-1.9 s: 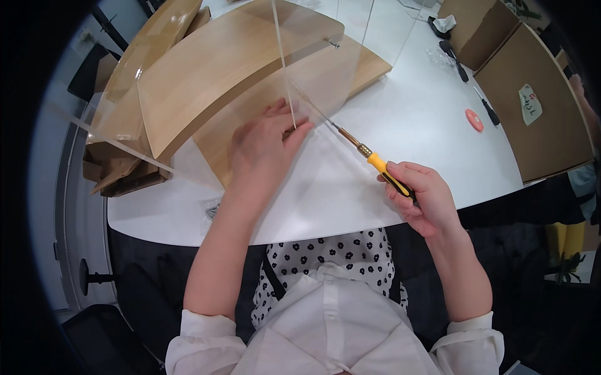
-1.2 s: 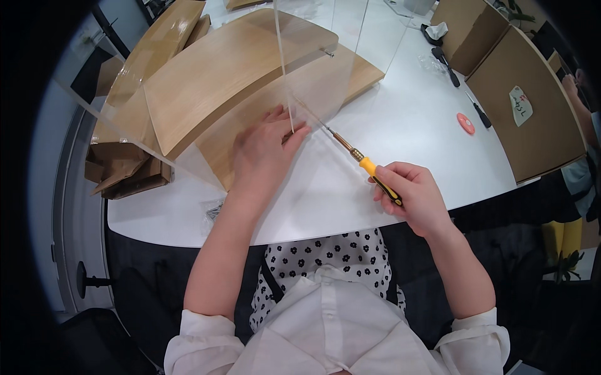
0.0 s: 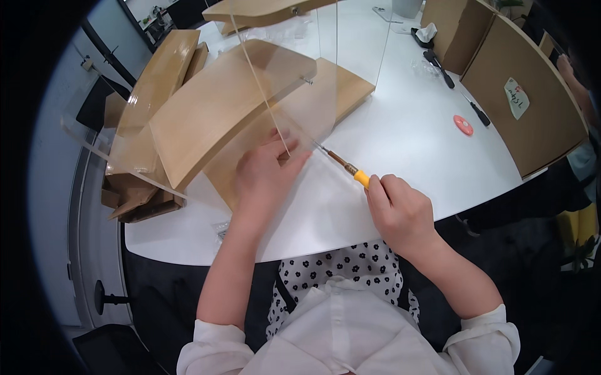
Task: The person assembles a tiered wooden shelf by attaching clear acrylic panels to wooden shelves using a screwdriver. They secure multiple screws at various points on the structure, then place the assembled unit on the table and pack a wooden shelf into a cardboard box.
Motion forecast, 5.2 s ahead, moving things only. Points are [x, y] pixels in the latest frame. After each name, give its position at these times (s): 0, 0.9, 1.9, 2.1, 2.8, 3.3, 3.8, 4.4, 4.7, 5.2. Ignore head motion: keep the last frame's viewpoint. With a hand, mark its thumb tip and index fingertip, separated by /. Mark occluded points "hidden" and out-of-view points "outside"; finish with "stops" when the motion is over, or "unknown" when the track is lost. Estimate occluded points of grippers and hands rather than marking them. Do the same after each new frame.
left hand: [303, 155]/[296, 143] [302, 150]/[295, 147] [302, 145]/[293, 135] [302, 144]/[291, 141] [302, 145]/[289, 154] [302, 143]/[295, 136] [302, 144]/[291, 149] [301, 144]/[289, 154] [302, 144]/[294, 133] [302, 145]/[289, 154]
right hand: [379, 195]/[377, 184] [365, 188]/[371, 190] [364, 184]/[365, 192] [366, 189]/[375, 190] [368, 192]/[369, 179] [365, 177]/[371, 188] [360, 188]/[369, 188] [365, 192]/[371, 188] [363, 179]/[363, 189] [361, 190]/[368, 193]

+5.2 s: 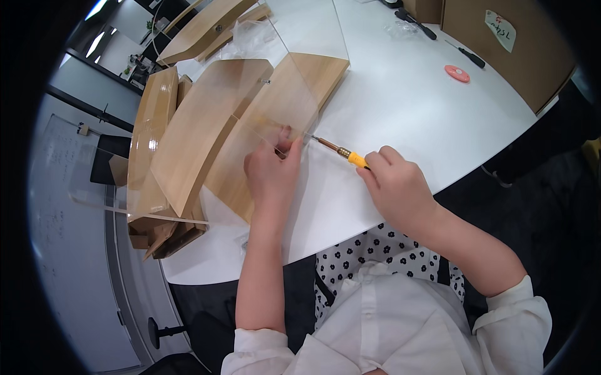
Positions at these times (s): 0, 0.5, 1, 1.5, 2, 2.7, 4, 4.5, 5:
left hand: [296, 143]/[286, 155] [297, 141]/[287, 142] [296, 141]/[288, 153] [298, 141]/[288, 132] [299, 143]/[288, 143] [301, 144]/[290, 134] stops
right hand: [364, 171]/[372, 171] [369, 167]/[372, 166] [368, 160]/[374, 160] [354, 160]/[365, 166] [370, 161]/[368, 154] [360, 158]/[370, 157] [363, 163]/[364, 155] [374, 163]/[368, 148] [358, 162]/[365, 164]

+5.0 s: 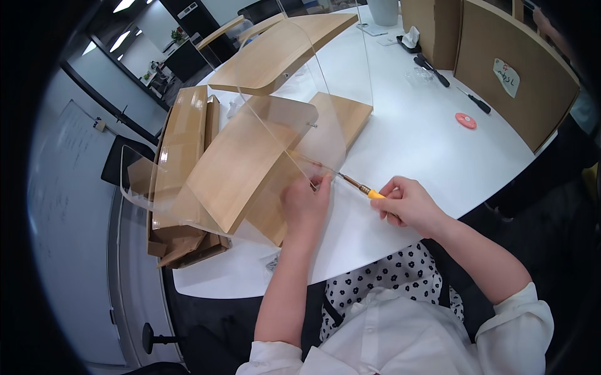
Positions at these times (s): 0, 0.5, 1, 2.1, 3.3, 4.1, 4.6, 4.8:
yellow and black screwdriver: [374, 195] [373, 189] [372, 190] [369, 191] [369, 187] [365, 187] [372, 188] [366, 186]
left hand: [328, 178]/[318, 169] [322, 177]/[315, 186] [319, 175]/[312, 166] [317, 176]/[310, 185] [319, 175]/[311, 182] [318, 175]/[311, 179] [319, 174]/[311, 167] [319, 175]/[311, 168]
right hand: [377, 199]/[382, 201] [382, 199]/[385, 200] [379, 199]/[384, 196] [372, 195]/[379, 201] [381, 201]/[385, 198] [381, 204]/[382, 189] [377, 201]/[374, 189] [377, 204]/[376, 195]

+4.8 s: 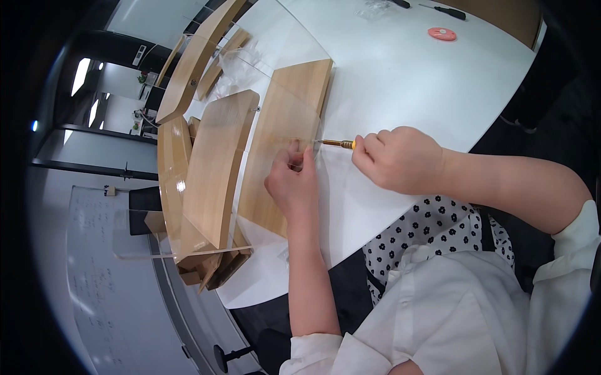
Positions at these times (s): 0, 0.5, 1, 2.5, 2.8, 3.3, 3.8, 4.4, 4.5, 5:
yellow and black screwdriver: [355, 144] [360, 144] [359, 146] [370, 144] [369, 138] [370, 145] [366, 146] [368, 136] [367, 140] [366, 144]
left hand: [306, 150]/[297, 146] [308, 149]/[297, 143] [309, 149]/[298, 143] [313, 147]/[308, 151] stops
right hand: [376, 159]/[370, 151] [374, 151]/[371, 142] [362, 148]/[373, 154] [379, 155]/[375, 142] [379, 145]/[374, 133] [377, 154]/[377, 143] [370, 145]/[370, 155] [381, 142]/[371, 132] [371, 145]/[368, 138] [374, 148]/[368, 135]

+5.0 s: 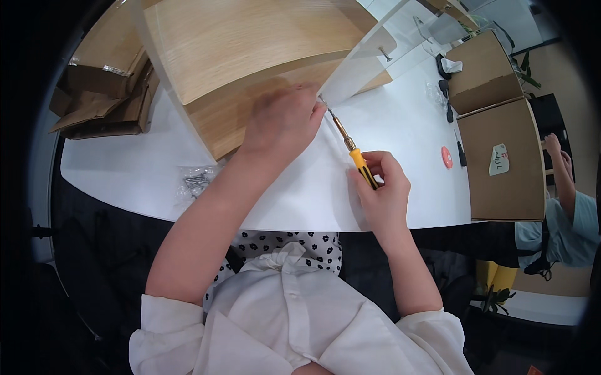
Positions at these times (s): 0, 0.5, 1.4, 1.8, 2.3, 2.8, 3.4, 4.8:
right hand: [358, 164]/[364, 153] [358, 155]/[356, 162] [364, 155]/[358, 163] [357, 168]/[363, 153] [364, 158]/[348, 159] [358, 162]/[364, 158] [357, 162]/[363, 153] [355, 154]/[347, 153]

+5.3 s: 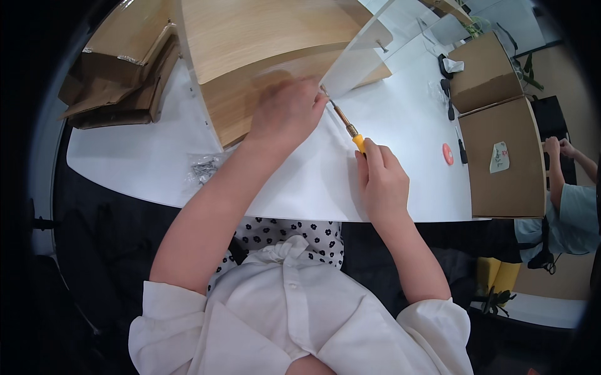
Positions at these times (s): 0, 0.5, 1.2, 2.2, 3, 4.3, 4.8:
yellow and black screwdriver: [359, 141] [356, 142] [359, 139] [350, 136] [347, 132] [350, 134] [354, 129]
left hand: [323, 99]/[311, 96] [323, 100]/[311, 94] [323, 100]/[311, 94] [316, 99]/[310, 85] [310, 95]/[306, 80] [309, 94]/[297, 92] [311, 94]/[303, 84]
right hand: [359, 154]/[365, 143] [362, 144]/[356, 150] [359, 151]/[365, 136] [354, 143]/[351, 148] [353, 157]/[359, 159] [352, 144]/[343, 152] [360, 152]/[365, 143]

